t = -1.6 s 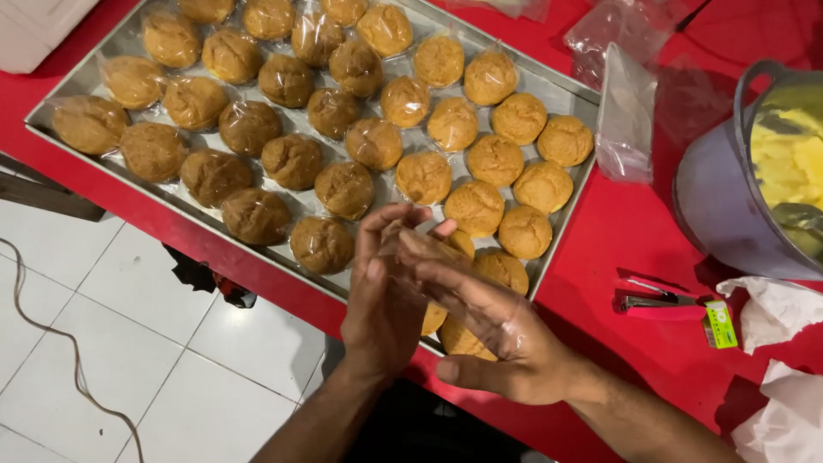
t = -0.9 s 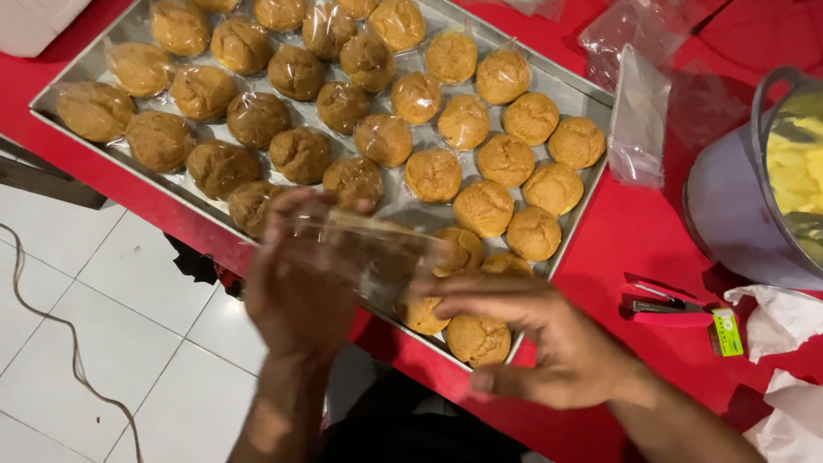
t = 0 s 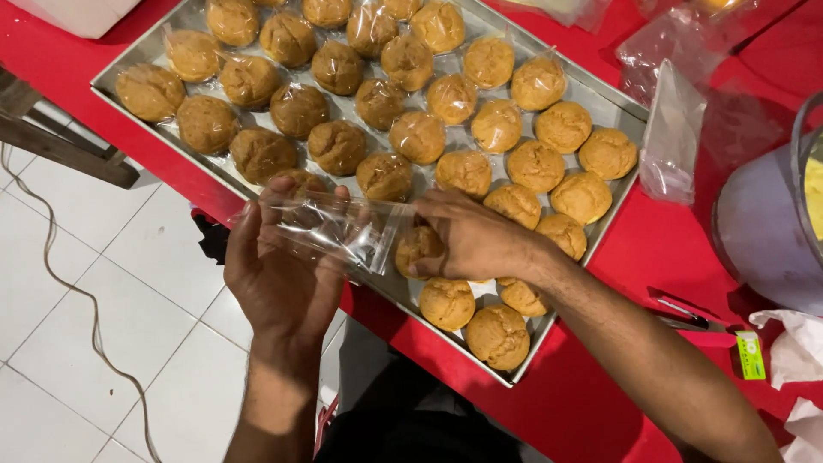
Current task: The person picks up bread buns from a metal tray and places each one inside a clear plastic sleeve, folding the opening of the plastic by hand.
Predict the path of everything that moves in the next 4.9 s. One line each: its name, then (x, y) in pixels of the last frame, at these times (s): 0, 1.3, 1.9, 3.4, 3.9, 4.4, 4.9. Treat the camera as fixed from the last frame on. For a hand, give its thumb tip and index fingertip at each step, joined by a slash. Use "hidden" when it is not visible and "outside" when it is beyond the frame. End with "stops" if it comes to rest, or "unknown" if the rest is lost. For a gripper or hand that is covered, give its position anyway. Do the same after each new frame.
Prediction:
golden bread bun: (420, 251) (480, 261) (481, 262) (511, 268) (533, 274) stops
clear plastic sleeve: (337, 229) (430, 236) (455, 250) (502, 262) (530, 272) stops
left hand: (256, 204)/(291, 188) (355, 217)/(372, 193) (395, 223)/(403, 197) (496, 268)/(490, 206) (524, 321)/(534, 238) (519, 322)/(529, 234) (526, 316)/(533, 228)
right hand: (408, 274)/(399, 233) (498, 292)/(508, 235) (494, 292)/(529, 274) (516, 303)/(486, 248) (549, 304)/(550, 290) (548, 298)/(513, 261) (546, 297)/(531, 275)

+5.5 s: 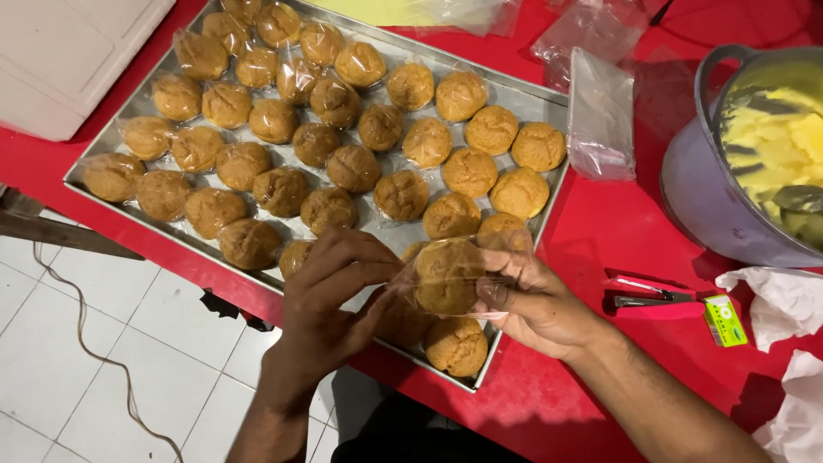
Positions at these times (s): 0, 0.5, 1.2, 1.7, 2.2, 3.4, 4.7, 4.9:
golden bread bun: (447, 275) (448, 271) (453, 264) (453, 262) (448, 271) (446, 281) (445, 295) (444, 298)
clear plastic sleeve: (453, 274) (455, 267) (458, 261) (458, 258) (456, 268) (459, 275) (460, 285) (460, 287)
left hand: (409, 286)/(404, 278) (383, 272)/(386, 266) (385, 269)/(389, 264) (391, 267)/(388, 267) (445, 308)/(428, 237) (456, 315)/(443, 246) (474, 320)/(455, 253) (475, 320)/(456, 255)
right hand: (480, 289)/(447, 261) (476, 287)/(442, 271) (468, 272)/(442, 245) (480, 277)/(456, 246) (471, 290)/(443, 253) (458, 291)/(433, 269) (464, 297)/(443, 291) (461, 301)/(443, 297)

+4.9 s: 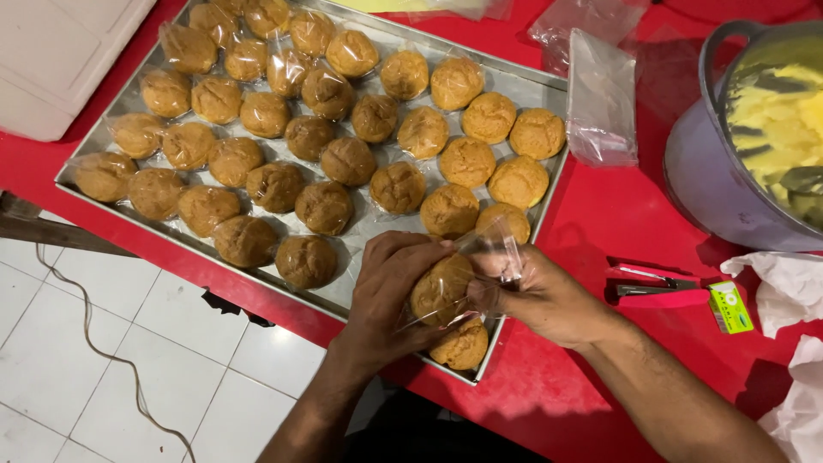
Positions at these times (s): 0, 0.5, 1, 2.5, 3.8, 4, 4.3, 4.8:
golden bread bun: (441, 289) (441, 291) (443, 287) (479, 300) (494, 275) (493, 273) (493, 270) (495, 263)
clear plastic sleeve: (457, 278) (458, 280) (458, 277) (485, 276) (491, 256) (490, 253) (491, 252) (494, 248)
left hand: (473, 311)/(452, 246) (476, 312)/(453, 247) (482, 301)/(447, 246) (472, 257)/(470, 261) (469, 233)/(470, 241) (467, 227)/(474, 240) (464, 224)/(473, 238) (469, 224)/(478, 232)
right hand: (457, 292)/(440, 288) (460, 296)/(464, 311) (466, 279)/(433, 273) (499, 309)/(462, 275) (501, 242)/(487, 242) (504, 237)/(487, 236) (513, 293)/(489, 230) (510, 273)/(500, 229)

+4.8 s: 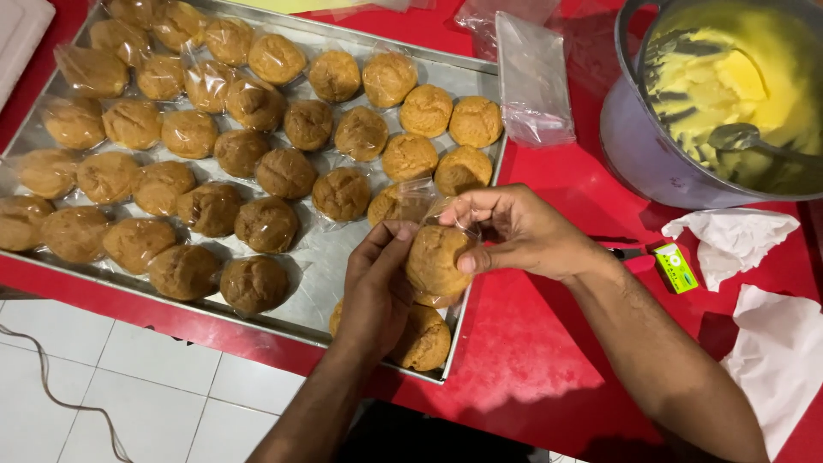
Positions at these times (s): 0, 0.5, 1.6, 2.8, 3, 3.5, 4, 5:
golden bread bun: (440, 260) (441, 261) (443, 260) (433, 248) (434, 253) (434, 257) (430, 270) (435, 292)
clear plastic sleeve: (437, 244) (437, 244) (438, 246) (432, 238) (431, 240) (428, 241) (426, 248) (435, 265)
left hand: (409, 224)/(421, 230) (412, 222)/(415, 235) (415, 219)/(417, 229) (402, 211)/(411, 216) (404, 222)/(409, 229) (405, 213)/(401, 234) (386, 228)/(389, 231) (415, 246)/(402, 233)
right hand: (454, 268)/(441, 224) (450, 251)/(445, 231) (444, 213)/(446, 212) (449, 209)/(457, 182) (452, 213)/(459, 195) (452, 210)/(461, 197) (461, 232)/(465, 202) (473, 239)/(464, 242)

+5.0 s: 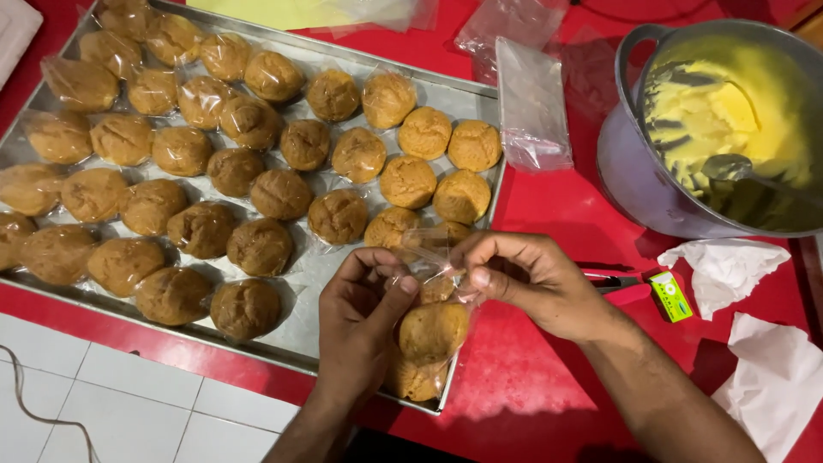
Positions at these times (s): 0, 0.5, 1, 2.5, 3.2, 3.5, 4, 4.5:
golden bread bun: (432, 329) (436, 326) (435, 328) (424, 296) (430, 288) (429, 291) (442, 296) (439, 295)
clear plastic sleeve: (432, 301) (436, 298) (434, 301) (421, 275) (427, 270) (425, 271) (436, 274) (435, 276)
left hand: (412, 281)/(398, 266) (413, 262)/(417, 272) (400, 262)/(387, 262) (382, 229)/(381, 235) (408, 233)/(410, 241) (415, 227)/(409, 239) (427, 233)/(422, 240) (412, 228)/(413, 240)
right hand: (471, 276)/(462, 278) (473, 273)/(467, 279) (463, 284)/(465, 286) (458, 261)/(459, 278) (462, 253)/(469, 268) (462, 251)/(463, 260) (481, 232)/(472, 255) (472, 235)/(467, 252)

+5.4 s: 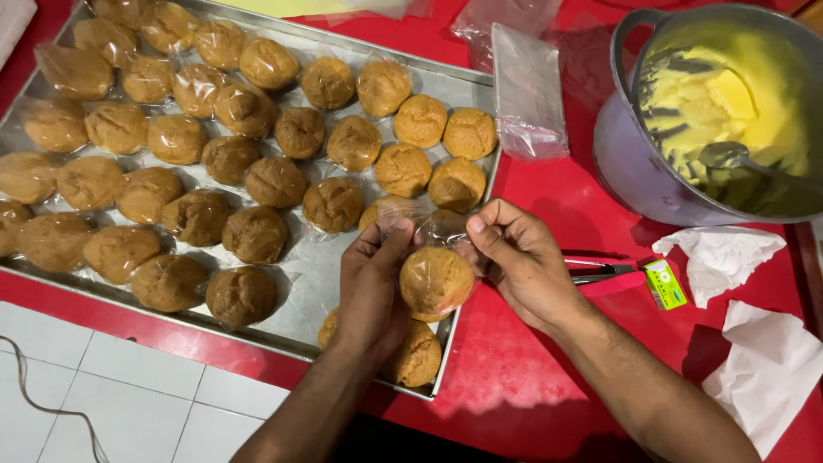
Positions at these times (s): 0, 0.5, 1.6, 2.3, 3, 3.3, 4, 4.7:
golden bread bun: (436, 280) (436, 273) (442, 275) (444, 282) (449, 283) (453, 281) (453, 243) (419, 236)
clear plastic sleeve: (433, 262) (434, 255) (439, 260) (444, 262) (450, 268) (454, 268) (460, 240) (441, 239)
left hand: (409, 221)/(410, 231) (414, 218)/(415, 226) (427, 217)/(435, 225) (436, 219)/(397, 228) (441, 221)/(441, 240) (440, 217)/(459, 249) (426, 245)/(451, 214) (389, 227)/(453, 214)
right hand: (471, 219)/(475, 236) (472, 216)/(472, 232) (465, 230)/(478, 229) (474, 239)/(486, 238) (477, 244)/(485, 241) (478, 234)/(488, 233) (501, 203)/(503, 206) (572, 229)/(588, 207)

